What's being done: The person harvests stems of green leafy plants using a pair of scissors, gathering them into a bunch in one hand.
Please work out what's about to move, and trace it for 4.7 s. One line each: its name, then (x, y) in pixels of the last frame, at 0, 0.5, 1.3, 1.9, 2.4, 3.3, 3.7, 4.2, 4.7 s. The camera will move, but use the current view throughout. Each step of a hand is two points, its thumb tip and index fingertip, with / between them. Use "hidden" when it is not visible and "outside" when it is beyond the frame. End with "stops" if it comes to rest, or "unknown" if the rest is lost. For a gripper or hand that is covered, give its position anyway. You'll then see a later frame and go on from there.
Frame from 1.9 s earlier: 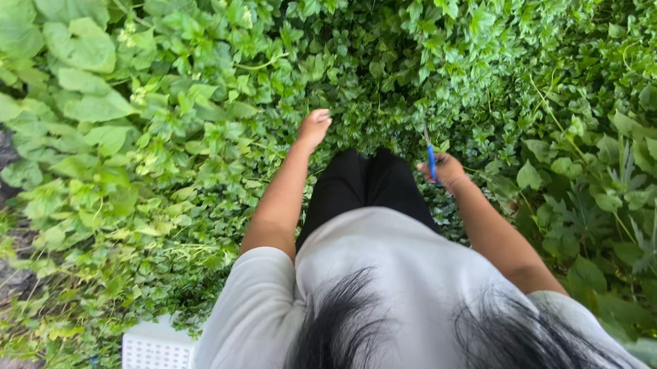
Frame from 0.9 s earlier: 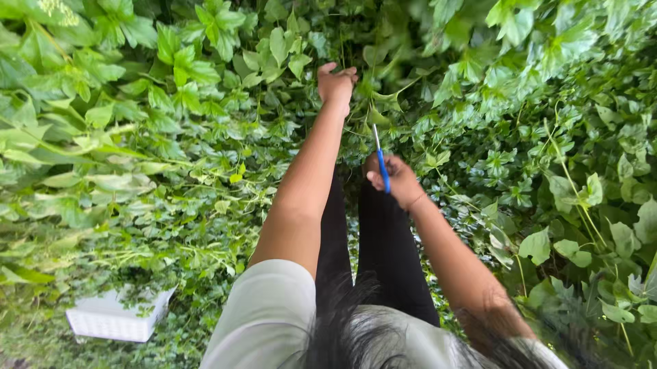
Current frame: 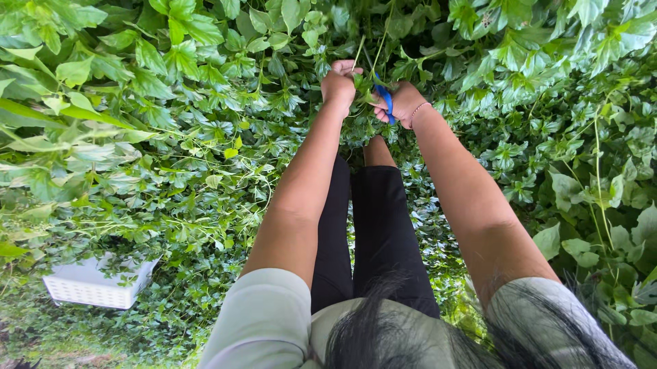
blue-handled scissors: (380, 89) (388, 111) (391, 72) (400, 112) (431, 112) (438, 119) (432, 104) (437, 110) (424, 172)
bunch of leafy green stems: (358, 78) (373, 50) (369, 67) (370, 62) (411, 91) (390, 116) (390, 115) (389, 113) (325, 120)
left hand: (351, 74)/(353, 60) (374, 46)/(379, 44) (376, 63)/(381, 61) (380, 54)/(379, 57) (424, 109)/(416, 99) (390, 125)/(387, 124) (393, 124)/(389, 124) (390, 125)/(384, 127) (330, 125)/(328, 127)
right hand: (371, 97)/(375, 101) (373, 126)/(386, 123) (381, 88)/(389, 93) (384, 131)/(392, 125) (416, 129)/(419, 124) (424, 128)/(429, 136) (421, 107)/(425, 117) (421, 109)/(428, 118) (409, 186)/(418, 186)

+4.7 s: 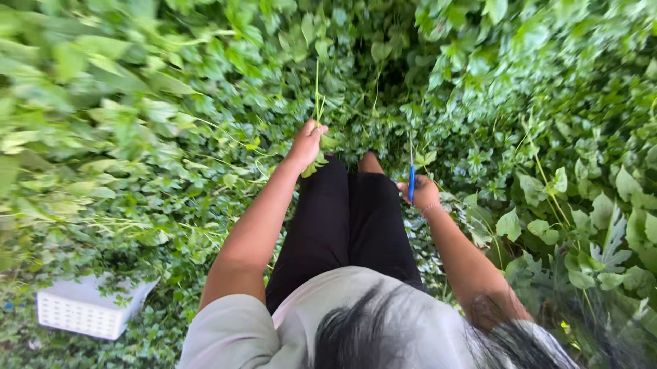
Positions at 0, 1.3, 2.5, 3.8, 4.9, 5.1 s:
blue-handled scissors: (412, 171) (522, 203) (374, 169) (418, 158) (357, 65) (345, 88)
bunch of leafy green stems: (318, 125) (474, 198) hidden hidden hidden hidden
left hand: (323, 129)/(321, 132) (118, 163)/(112, 152) (261, 149)/(259, 138) outside (328, 88)/(323, 100) (333, 88)/(329, 98)
right hand: (399, 184)/(407, 185) (474, 211)/(496, 214) (360, 192)/(373, 184) (409, 182)/(413, 171) (350, 92)/(363, 83) (343, 118)/(354, 104)

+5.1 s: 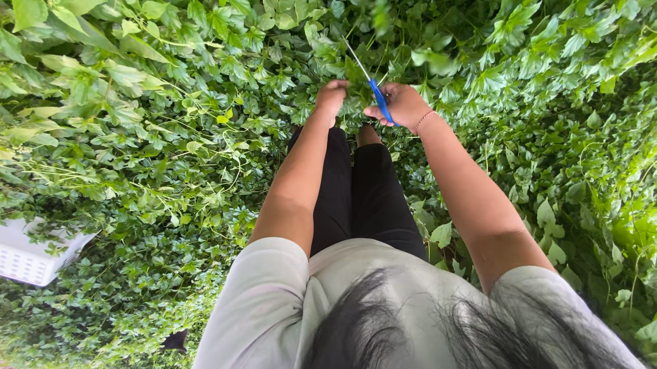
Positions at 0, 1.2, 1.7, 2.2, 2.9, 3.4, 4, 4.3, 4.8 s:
blue-handled scissors: (374, 86) (406, 106) (391, 83) (394, 89) (395, 79) (396, 80) (392, 88) (392, 87) (393, 111)
bunch of leafy green stems: hidden hidden hidden hidden hidden hidden (364, 72) (343, 76) (410, 52)
left hand: (348, 79)/(339, 86) (355, 100)/(352, 92) (361, 106)/(359, 97) (357, 105)/(353, 97) (366, 88)/(342, 66) (374, 64)/(366, 60) (366, 74)/(368, 67) (347, 60)/(350, 60) (426, 3)/(424, 11)
right hand: (367, 112)/(376, 102) (400, 119)/(405, 123) (379, 85)/(384, 96) (387, 92)/(386, 103) (386, 84)/(389, 93) (386, 89)/(391, 93) (379, 83)/(382, 90) (382, 100)/(387, 105) (380, 118)/(391, 119)

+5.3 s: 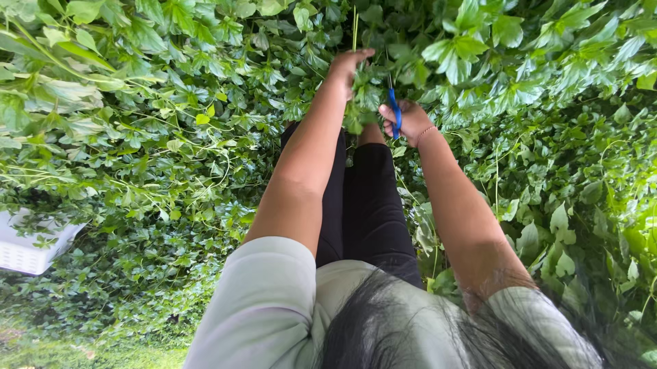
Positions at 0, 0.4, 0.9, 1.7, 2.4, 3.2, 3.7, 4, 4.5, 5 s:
blue-handled scissors: (391, 95) (376, 74) (384, 99) (398, 139) (389, 87) (372, 75) (345, 86) (369, 44) outside (611, 97)
bunch of leafy green stems: (358, 74) (349, 94) (352, 86) (403, 64) (352, 99) (325, 93) (337, 117) (349, 87) (426, 18) hidden
left hand: (368, 54)/(366, 54) (361, 76)/(365, 76) (353, 69)/(353, 75) (419, 48)/(422, 50) (365, 87)/(367, 83) (326, 78)/(334, 80) (340, 99)/(344, 85) (347, 66)/(356, 55) outside outside
right hand: (382, 106)/(385, 114) (365, 81)/(370, 91) (372, 114)/(377, 116) (384, 129)/(389, 133) (377, 92)/(383, 101) (360, 106)/(365, 99) (333, 127)/(342, 97) (356, 94)/(367, 64) (425, 43)/outside (546, 109)/(608, 112)

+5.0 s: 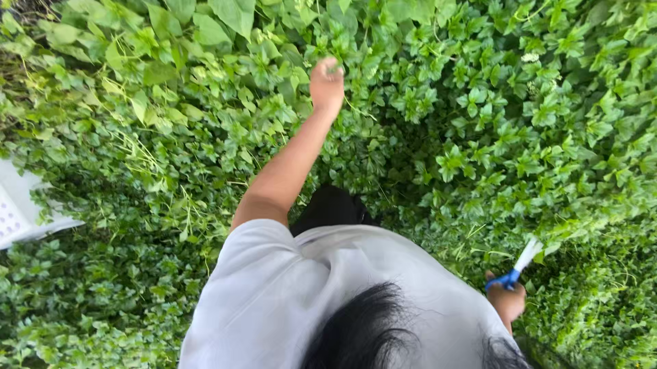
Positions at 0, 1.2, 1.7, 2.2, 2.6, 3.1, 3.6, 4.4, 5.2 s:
blue-handled scissors: (515, 272) (406, 138) (369, 30) (370, 32) (367, 43) (296, 44) (277, 35) (285, 71) (391, 183)
thin leafy vine: (340, 87) (303, 70) (295, 54) (288, 45) (275, 77) (223, 82) (207, 82) (236, 153) (354, 184)
left hand: (339, 72)/(334, 64) (325, 62)/(332, 64) (325, 60)/(329, 60) (323, 66)/(328, 65) (300, 88)/(305, 88) (268, 96)/(275, 96) (269, 100)/(277, 99) (269, 160)/(272, 167) (356, 158)/(359, 152)
right hand: (486, 267)/(514, 280) (389, 155)/(401, 146) (357, 38)/(367, 52) (357, 47)/(368, 58) (356, 62)/(362, 67) (287, 69)/(302, 70) (266, 50)/(291, 56) (279, 86)/(294, 93) (379, 201)/(392, 195)

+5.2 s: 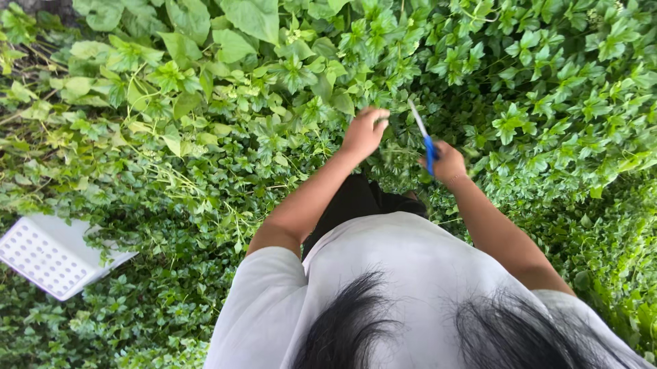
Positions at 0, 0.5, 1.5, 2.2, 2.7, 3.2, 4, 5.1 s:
blue-handled scissors: (427, 139) (511, 222) (488, 104) (445, 110) (415, 120) (404, 99) stops
vine with broad heart-shaped leaves: hidden hidden (398, 86) (370, 133) (360, 121) (366, 123) (364, 118) (364, 123)
left hand: (387, 123)/(389, 116) outside (391, 117)/(393, 122) (355, 175)/(352, 176) (348, 154)/(351, 155) (360, 153)/(363, 152) (349, 145)/(354, 144) (345, 155)/(350, 153)
right hand: (419, 162)/(431, 151) (483, 222)/(506, 232) (464, 125)/(481, 114) (429, 131)/(437, 123) (407, 140)/(414, 136) (395, 116)/(406, 120) (404, 117)/(413, 121) (400, 111)/(409, 114)

